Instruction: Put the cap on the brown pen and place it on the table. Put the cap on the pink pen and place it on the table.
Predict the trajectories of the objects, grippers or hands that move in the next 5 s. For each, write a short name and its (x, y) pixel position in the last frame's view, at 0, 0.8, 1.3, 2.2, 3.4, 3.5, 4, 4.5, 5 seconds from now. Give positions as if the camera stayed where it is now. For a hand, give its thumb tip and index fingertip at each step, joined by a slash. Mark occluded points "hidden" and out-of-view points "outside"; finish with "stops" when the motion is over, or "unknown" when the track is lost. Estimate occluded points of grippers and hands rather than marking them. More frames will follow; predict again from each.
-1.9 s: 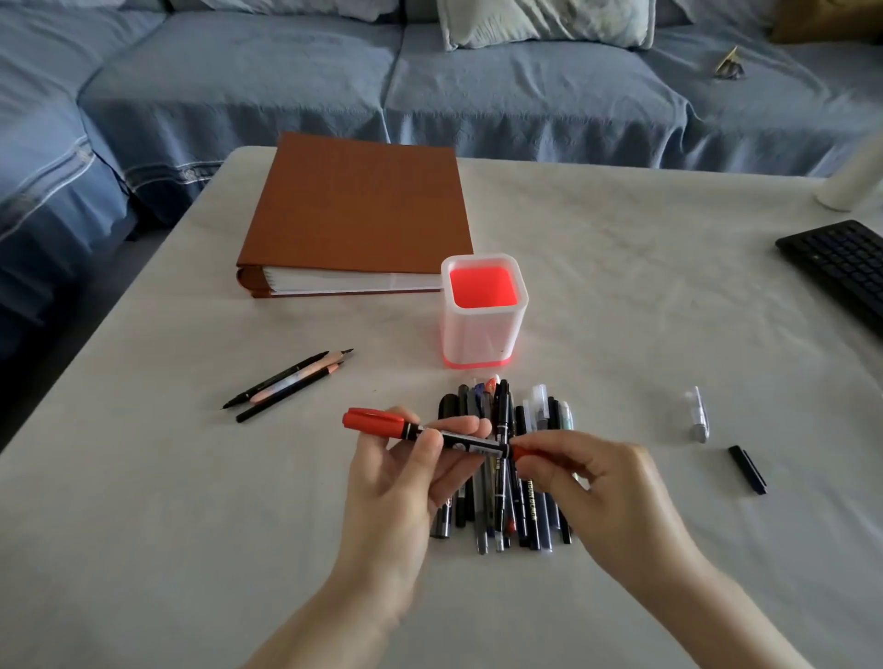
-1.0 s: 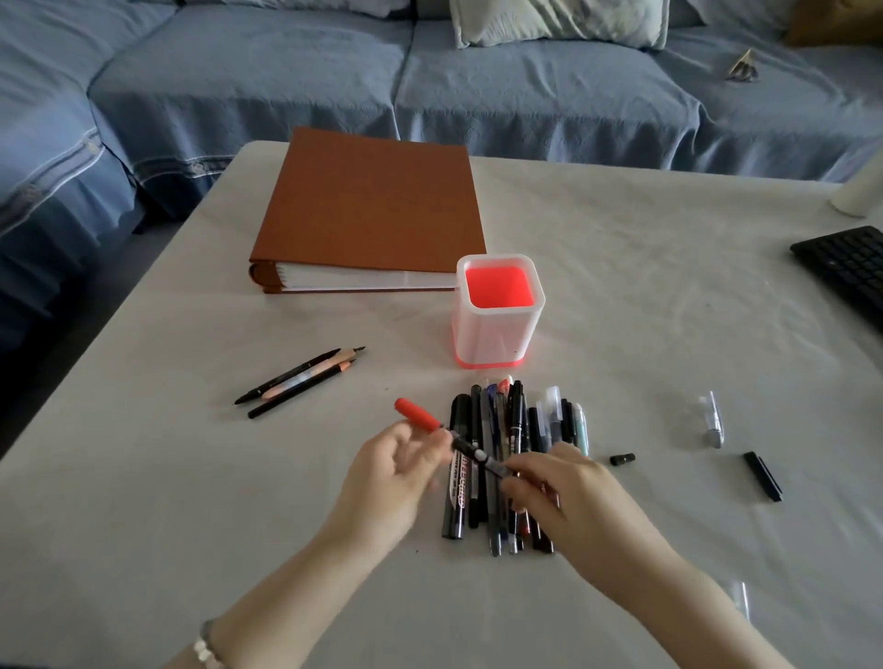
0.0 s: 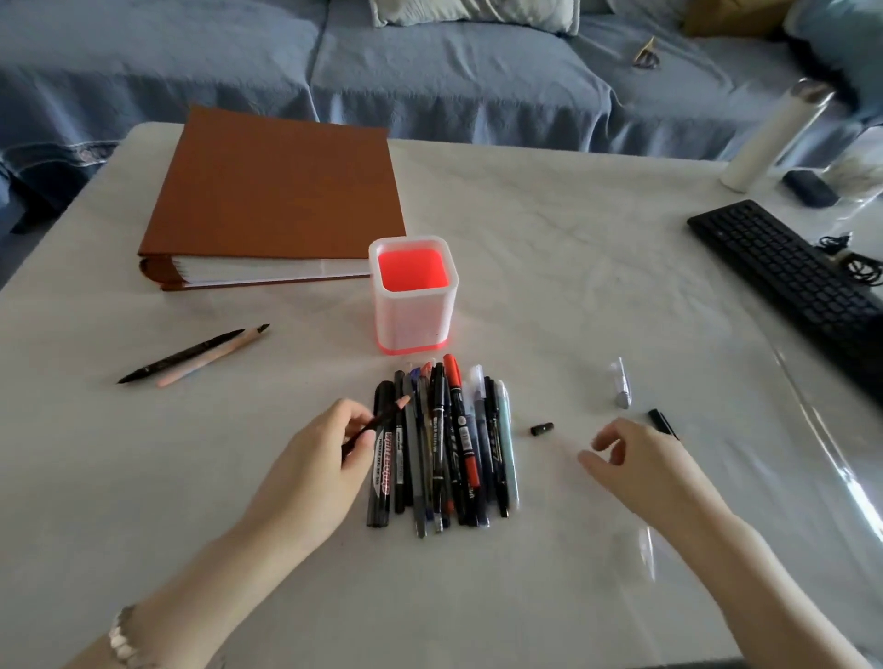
dark pen with brown tip: (370, 428) (422, 447) (418, 451) (402, 451) hidden hidden hidden hidden hidden
clear pen cap: (646, 555) (596, 578) (531, 416) (449, 411) hidden hidden hidden hidden hidden
pink pen: (214, 355) (214, 355) (214, 355) (214, 355) (307, 389) (336, 399) (419, 422) (420, 447) (437, 467)
translucent gray pen cap with clip: (621, 383) (621, 383) (621, 383) (621, 383) (621, 383) (621, 383) (618, 384) (582, 397) (516, 438)
left hand: (367, 423)/(372, 424) (411, 452)/(420, 451) (407, 462)/(416, 459) (418, 452)/(434, 443) (292, 400)/(297, 401) (316, 408)/(322, 411) (409, 421)/(417, 434) (422, 450)/(428, 450) (444, 472)/(452, 470)
right hand: (575, 448)/(585, 441) (574, 583)/(595, 537) (516, 412)/(529, 389) (450, 409)/(463, 394) (454, 410)/(457, 377) (478, 406)/(475, 382) (614, 389)/(606, 366) (533, 384)/(546, 400) (473, 419)/(485, 446)

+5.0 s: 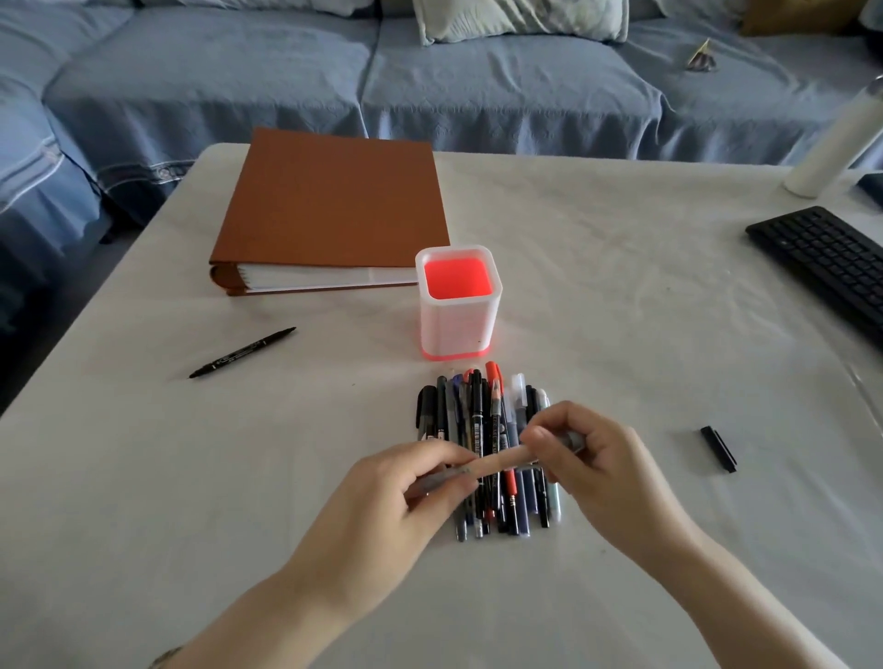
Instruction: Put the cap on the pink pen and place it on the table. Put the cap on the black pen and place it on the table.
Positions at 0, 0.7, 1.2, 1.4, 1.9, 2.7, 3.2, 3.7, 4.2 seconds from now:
pink pen: (480, 468) (457, 446) (474, 450) (466, 457) (466, 478) stops
translucent gray pen cap with clip: (560, 443) (516, 429) (476, 375) (461, 392) (458, 416) stops
black twin-tip pen: (243, 353) (243, 353) (245, 349) (272, 375) (411, 423) (417, 413) (434, 419) (456, 413) (456, 443)
small black cap: (585, 439) (585, 439) (585, 439) (585, 439) (584, 439) (507, 442) (498, 451) hidden hidden
long black cap: (719, 448) (719, 448) (719, 448) (719, 448) (719, 448) (719, 448) (719, 448) (705, 442) (576, 425)
left hand: (486, 473)/(494, 472) (454, 437)/(467, 458) (246, 368)/(236, 342) (263, 381)/(265, 375) (426, 425)/(432, 416) (425, 410)/(415, 399) (459, 423)/(453, 417) (452, 418)/(470, 425) (457, 455)/(482, 456)
right hand: (515, 424)/(526, 451) (467, 420)/(495, 433) (454, 375)/(464, 391) (442, 402)/(458, 372) (582, 439)/(571, 425) (493, 452)/(485, 436) (496, 461)/(478, 462) (692, 444)/(695, 419) (553, 418)/(555, 419)

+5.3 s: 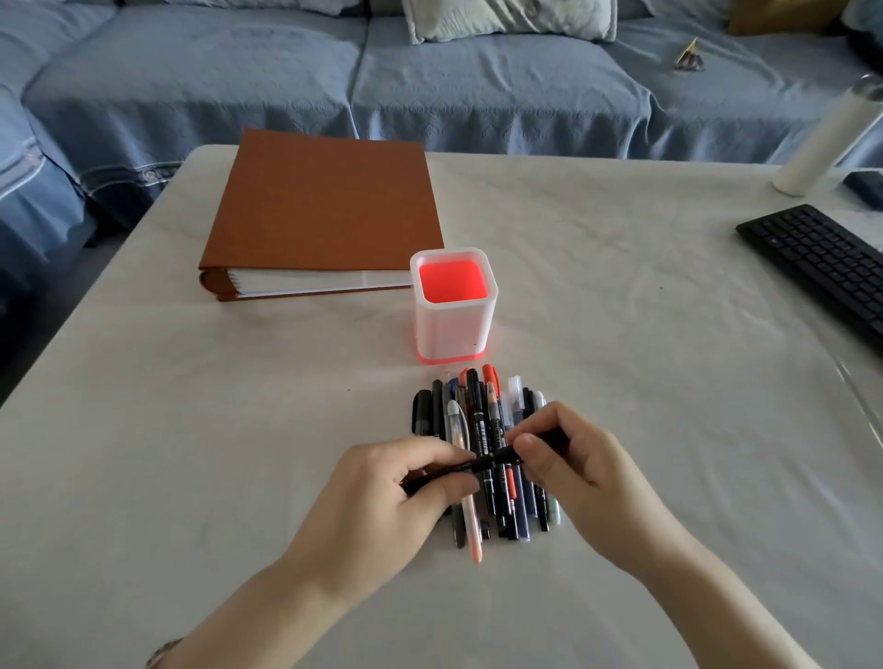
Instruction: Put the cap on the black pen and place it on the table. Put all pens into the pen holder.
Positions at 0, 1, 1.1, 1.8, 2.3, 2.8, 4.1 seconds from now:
black twin-tip pen: (480, 463) (572, 251) (501, 264) (297, 400) (297, 400) (297, 400) hidden
small black cap: hidden (497, 246) (452, 284) hidden hidden hidden hidden
long black cap: (538, 446) (641, 252) (549, 247) (262, 382) (262, 382) (262, 382) hidden
white and red pen holder: (453, 305) (453, 305) (443, 309) (335, 414) (350, 421) stops
bunch of black and pale blue pens: (542, 469) (542, 469) (542, 469) (534, 459) (428, 313) (346, 412) hidden
left hand: (483, 477)/(494, 455) (436, 325)/(430, 299) (425, 316)/(420, 312) (309, 459)/(315, 443) (331, 461)/(327, 444) (327, 460)/(327, 435) (336, 455)/(335, 429)
right hand: (507, 431)/(507, 454) (591, 261)/(586, 267) (514, 243)/(507, 251) (517, 440)/(535, 433) (416, 300)/(425, 300) (516, 383)/(534, 367) (477, 366)/(500, 340)

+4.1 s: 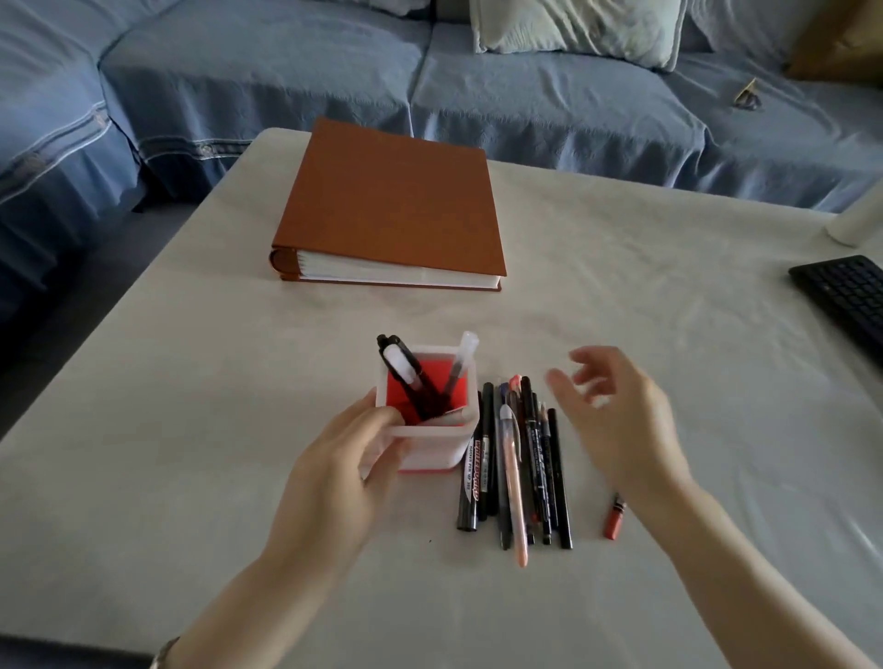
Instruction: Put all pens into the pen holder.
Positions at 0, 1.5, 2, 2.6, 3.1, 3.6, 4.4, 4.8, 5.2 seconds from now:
orange-capped black marker: (617, 510) (476, 373) (672, 411) stops
pink pen: (515, 486) (515, 486) (515, 486) (491, 484) (462, 415) (657, 329) hidden hidden hidden
translucent gray pen cap with clip: (506, 426) hidden hidden hidden (462, 358) (620, 279) hidden hidden hidden
white and red pen holder: (428, 408) (425, 409) (505, 390) (620, 431) (622, 430) (632, 432) (640, 434) (621, 429) (622, 429)
bunch of thick black marker and gray pens: (479, 463) (479, 463) (479, 463) (472, 449) (433, 401) (603, 337) (605, 389) (605, 412) (605, 412)
bunch of slim black pens: hidden hidden hidden hidden (503, 411) (503, 411) (503, 411) (483, 437) (474, 419)
left hand: (413, 442)/(413, 417) (409, 442)/(418, 410) (471, 415)/(473, 394) (497, 441)/(473, 427) (457, 371)/(461, 383) (652, 322)/(649, 281) (667, 371)/(673, 310) (502, 430)/(463, 388) (478, 422)/(471, 414)
right hand: (548, 374)/(570, 352) (458, 343)/(462, 375) (488, 459)/(518, 327) (597, 465)/(649, 388) (595, 463)/(647, 395) (594, 466)/(660, 394) (598, 469)/(654, 386) stops

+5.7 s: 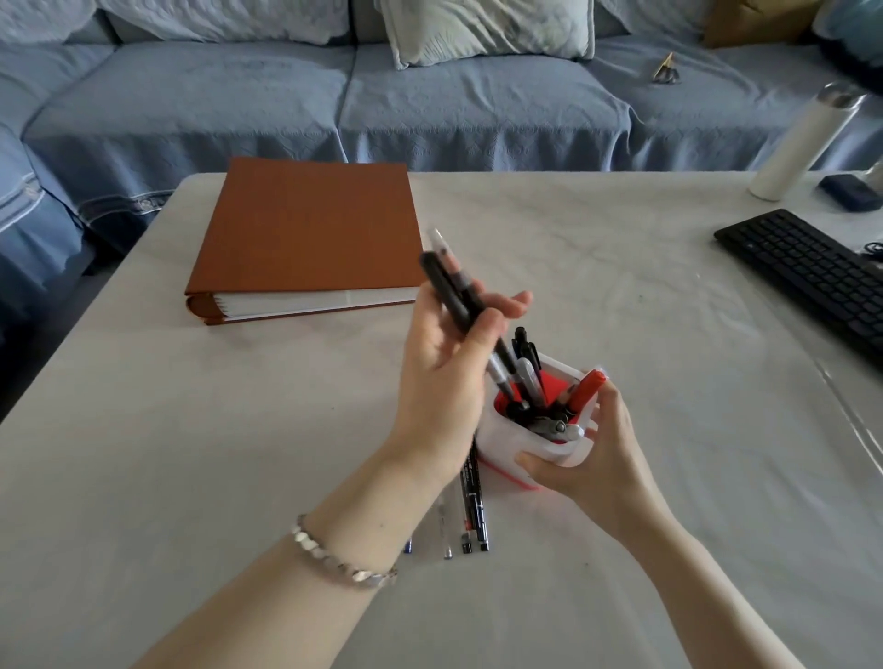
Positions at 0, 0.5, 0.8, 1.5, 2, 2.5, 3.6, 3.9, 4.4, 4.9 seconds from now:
bunch of slim black pens: (473, 320) (537, 369) (537, 369) (537, 369) hidden hidden hidden hidden hidden hidden
bunch of blue and gray pens: (428, 531) (428, 531) (428, 531) (406, 386) (492, 332) hidden (541, 384) stops
bunch of two black markers and a red pen: (472, 497) (472, 497) (472, 497) (472, 497) (472, 497) (472, 497) (433, 298) (507, 313) (495, 363) (504, 370)
left hand: (501, 314)/(495, 292) (541, 360)/(538, 316) (448, 417)/(411, 371) (406, 400)/(411, 403) (526, 335)/(524, 311) (529, 345)/(516, 280) (470, 301)/(471, 272) (533, 321)/(535, 309) (539, 327)/(500, 275) (529, 355)/(533, 314)

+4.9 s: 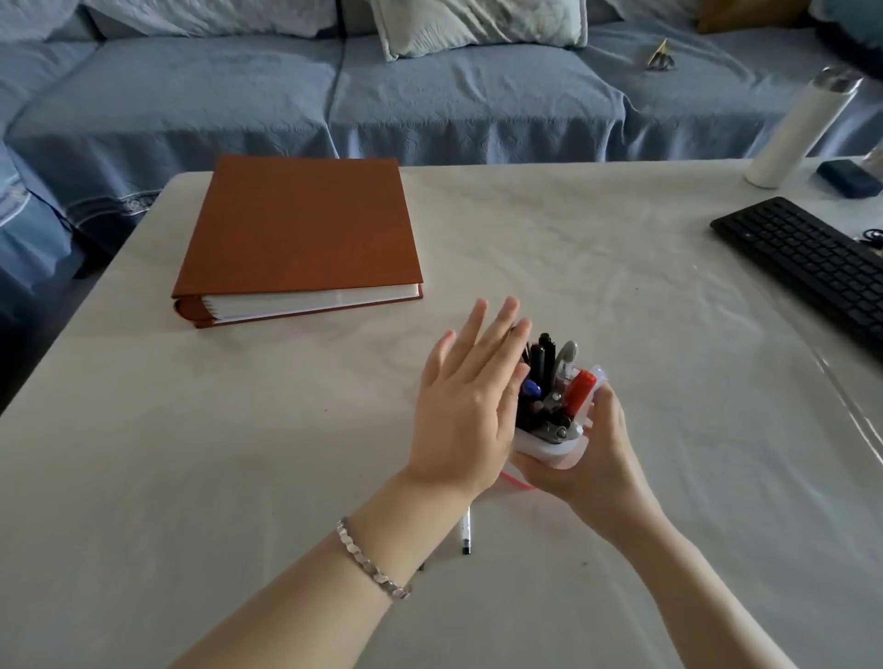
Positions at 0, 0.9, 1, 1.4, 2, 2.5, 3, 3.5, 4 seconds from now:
white and red pen holder: (545, 428) (532, 427) (532, 427) (535, 428) (532, 426) (533, 426) (536, 425) (539, 430) (509, 414)
bunch of white and clear pens: (464, 528) (394, 401) (376, 357) (469, 300) (468, 332) (483, 356) (520, 351) (503, 368) (489, 382)
left hand: (522, 354)/(525, 312) (406, 397)/(415, 399) (403, 369)/(412, 358) (526, 314)/(518, 310) (492, 296)/(441, 222) (500, 270)/(500, 331) (509, 277)/(540, 310) (543, 340)/(559, 290) (458, 408)/(483, 387)
right hand: (505, 465)/(554, 383) (512, 460)/(556, 376) (509, 463)/(557, 374) (510, 460)/(556, 382) (511, 460)/(559, 377) (513, 459)/(558, 378) (513, 461)/(563, 382) (510, 463)/(563, 369) (506, 455)/(547, 362)

